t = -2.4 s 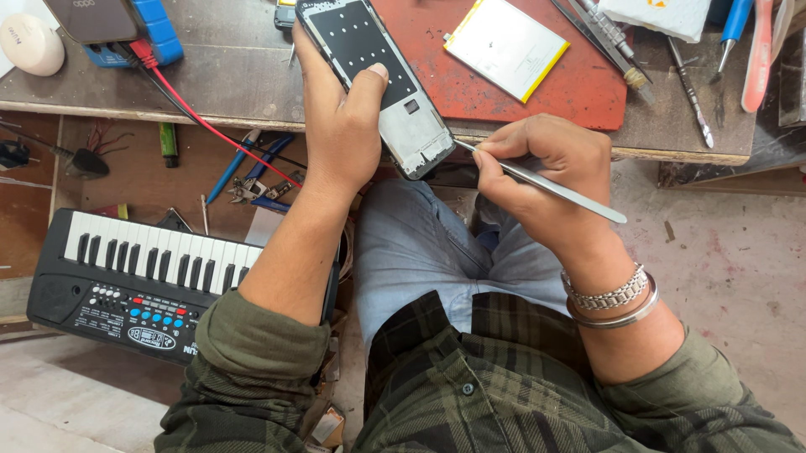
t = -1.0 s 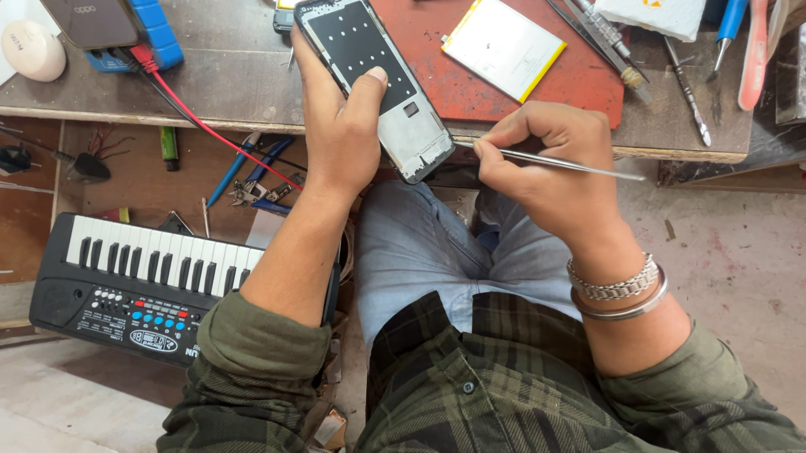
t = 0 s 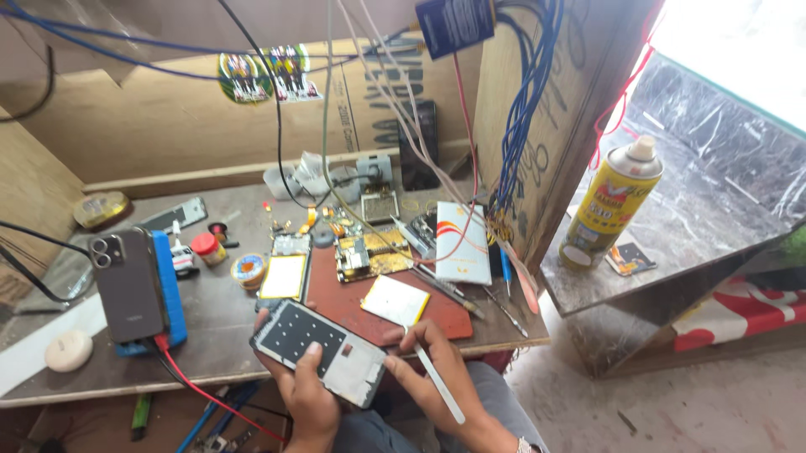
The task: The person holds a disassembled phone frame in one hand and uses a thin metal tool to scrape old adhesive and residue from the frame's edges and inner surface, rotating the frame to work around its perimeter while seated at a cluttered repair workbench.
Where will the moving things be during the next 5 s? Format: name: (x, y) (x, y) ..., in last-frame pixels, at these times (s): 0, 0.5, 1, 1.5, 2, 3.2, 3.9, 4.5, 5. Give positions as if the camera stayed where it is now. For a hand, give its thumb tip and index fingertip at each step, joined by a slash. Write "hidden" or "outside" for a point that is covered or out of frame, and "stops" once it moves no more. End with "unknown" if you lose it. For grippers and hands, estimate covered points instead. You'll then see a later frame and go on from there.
disassembled phone frame: (320, 354) (325, 353) (320, 355) (317, 356) (321, 340) stops
thin metal tweezers: (433, 374) (440, 366) (435, 369) (408, 389) (467, 361) (447, 385) (454, 373) (448, 380) (440, 375)
left hand: (314, 349)/(267, 311) (321, 353)/(266, 315) (316, 354)/(262, 313) (311, 358)/(259, 317) (318, 332)/(276, 295) (321, 330)/(282, 296) stops
right hand: (393, 362)/(411, 350) (393, 354)/(411, 346) (391, 353)/(411, 351) (396, 362)/(398, 357) (425, 330)/(450, 325) (404, 374)/(407, 361) (406, 364)/(410, 357) (404, 367)/(407, 361) (397, 363)/(399, 355)

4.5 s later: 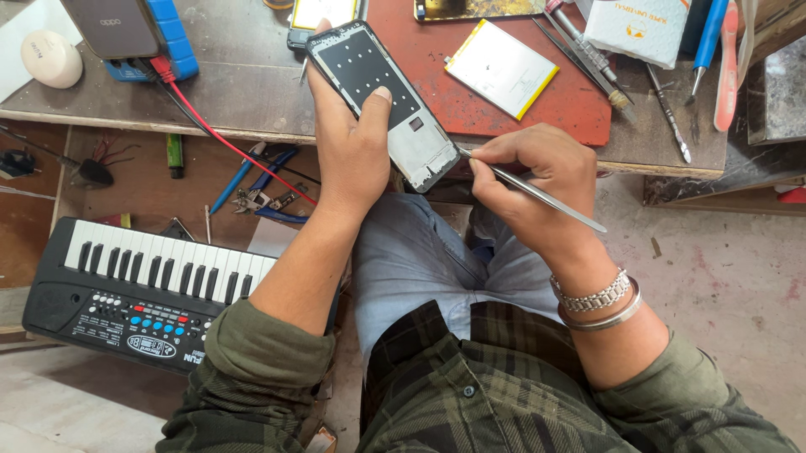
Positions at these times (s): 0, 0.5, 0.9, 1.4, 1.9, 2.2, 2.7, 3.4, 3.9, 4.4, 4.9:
disassembled phone frame: (383, 107) (382, 107) (381, 106) (386, 108) (390, 109) (397, 116) (403, 125) (418, 159) (427, 210) (426, 201) (414, 200)
thin metal tweezers: (533, 191) (524, 184) (492, 148) (521, 167) (451, 76) (473, 103) (494, 104) (572, 120) (615, 146) (559, 170) (566, 172)
left hand: (378, 95)/(324, 25) (378, 95)/(326, 30) (378, 95)/(326, 25) (381, 95)/(327, 23) (386, 98)/(338, 25) (392, 102)/(354, 25) (397, 111)/(389, 22) (408, 140)/(447, 59) (428, 178)/(456, 155) (399, 134)/(435, 142) (391, 128)/(452, 145)
right hand: (479, 164)/(486, 158) (471, 158)/(477, 149) (441, 124)/(444, 109) (465, 147)/(466, 132) (398, 58)/(404, 47) (415, 80)/(425, 69) (445, 65)/(454, 57) (565, 63)/(551, 21) (592, 87)/(585, 78) (506, 141)/(514, 124) (503, 151)/(512, 142)

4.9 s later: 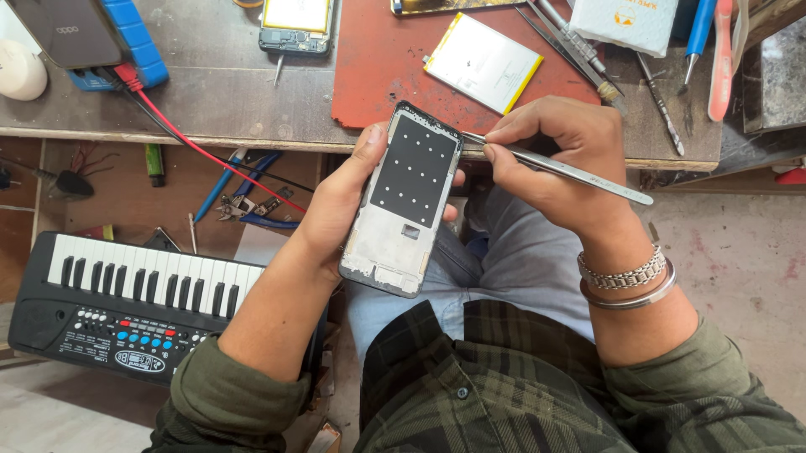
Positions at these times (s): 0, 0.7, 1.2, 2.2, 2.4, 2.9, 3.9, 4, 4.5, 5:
thin metal tweezers: (557, 167) (551, 164) (549, 163) (542, 160) (540, 163) (543, 179) (525, 182) (528, 184) (532, 180) (522, 174)
right hand: (492, 148)/(500, 138) (488, 146)/(496, 138) (485, 145)/(493, 136) (470, 143)/(479, 134) (470, 143)/(482, 135) (483, 152)/(490, 141) (465, 153)/(478, 148) (470, 155)/(485, 149) (475, 153)/(485, 149) (468, 148)/(481, 144)

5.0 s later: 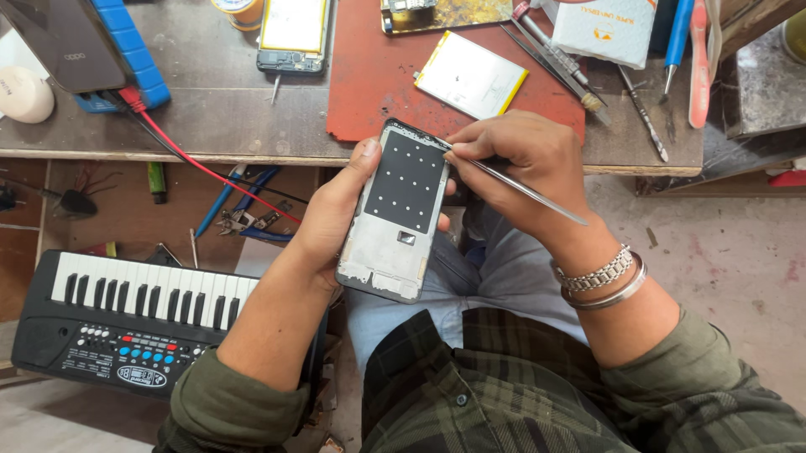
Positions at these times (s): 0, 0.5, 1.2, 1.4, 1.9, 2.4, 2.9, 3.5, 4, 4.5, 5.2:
disassembled phone frame: (394, 211) (395, 212) (396, 212) (395, 209) (404, 208) (411, 214) (400, 205) (399, 197) (413, 213) (407, 209) (397, 197)
thin metal tweezers: (514, 182) (522, 184) (521, 181) (530, 168) (547, 174) (551, 176) (541, 182) (509, 164) (480, 203) (503, 207) (553, 195)
left hand: (373, 141)/(436, 159) (373, 144)/(433, 159) (373, 142)/(431, 157) (374, 140)/(428, 147) (374, 142)/(420, 125) (381, 148)/(430, 126) (365, 144)/(418, 135) (367, 128)/(432, 135) (374, 152)/(428, 144) (369, 144)/(434, 148) (345, 133)/(432, 136)
right hand: (460, 159)/(473, 155) (461, 160)/(470, 157) (461, 155)/(467, 148) (477, 137)/(484, 125) (474, 148)/(494, 133) (470, 126)/(508, 135) (465, 119)/(496, 121) (445, 121)/(474, 130) (456, 150)/(466, 144) (477, 133)/(492, 137) (482, 157)/(524, 145)

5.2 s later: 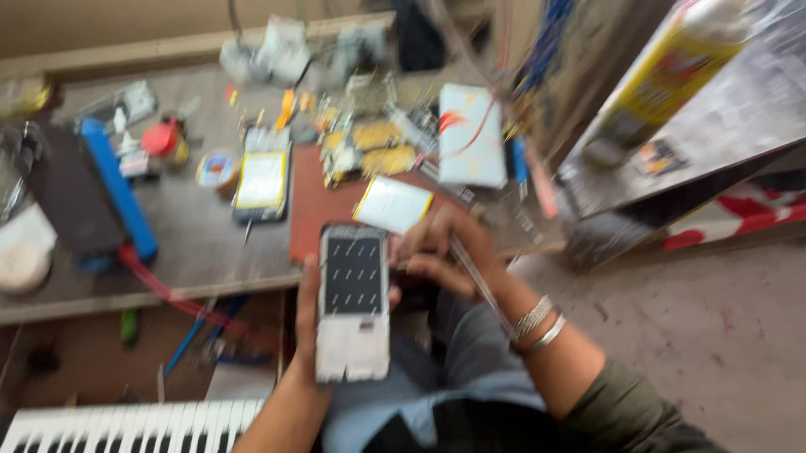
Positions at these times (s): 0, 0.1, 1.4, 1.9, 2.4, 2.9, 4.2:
disassembled phone frame: (354, 303) (363, 299) (381, 313) (367, 309) (378, 313) (389, 321) (377, 294)
thin metal tweezers: (479, 281) (490, 270) (476, 275) (479, 272) (467, 281) (474, 281) (459, 244)
left hand: (305, 257)/(377, 250) (312, 261)/(384, 249) (337, 266)/(399, 252) (320, 258)/(392, 249) (337, 264)/(398, 251) (349, 272)/(404, 258) (347, 253)/(377, 233)
right hand: (418, 259)/(447, 246) (428, 242)/(453, 228) (407, 227)/(446, 229) (416, 236)/(451, 228) (404, 235)/(448, 240) (406, 226)/(449, 242) (385, 217)/(427, 212)

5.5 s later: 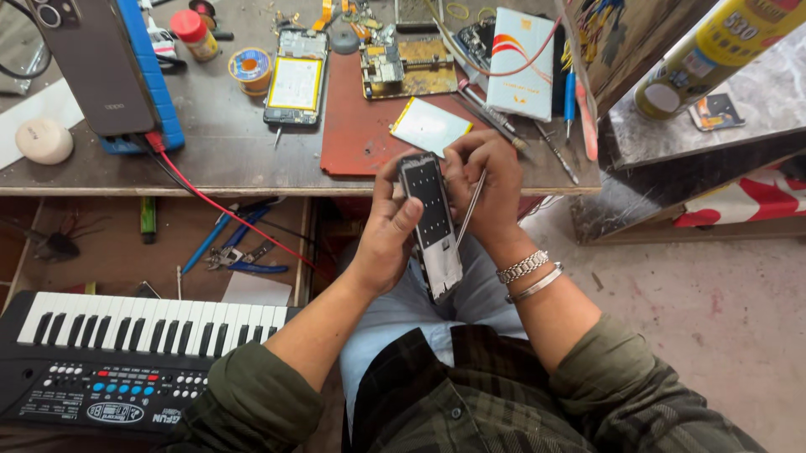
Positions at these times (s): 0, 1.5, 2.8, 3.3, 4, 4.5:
disassembled phone frame: (431, 226) (420, 234) (408, 232) stops
thin metal tweezers: (471, 208) (541, 207) (505, 153) (494, 139) (502, 167) (498, 187)
left hand: (416, 201)/(412, 155) (378, 185)/(451, 194) (385, 178)/(445, 191) stops
right hand: (451, 145)/(475, 165) (498, 183)/(502, 163) (444, 159)/(455, 157) (440, 157)/(448, 151) (448, 163)/(458, 159) (449, 173)/(464, 171)

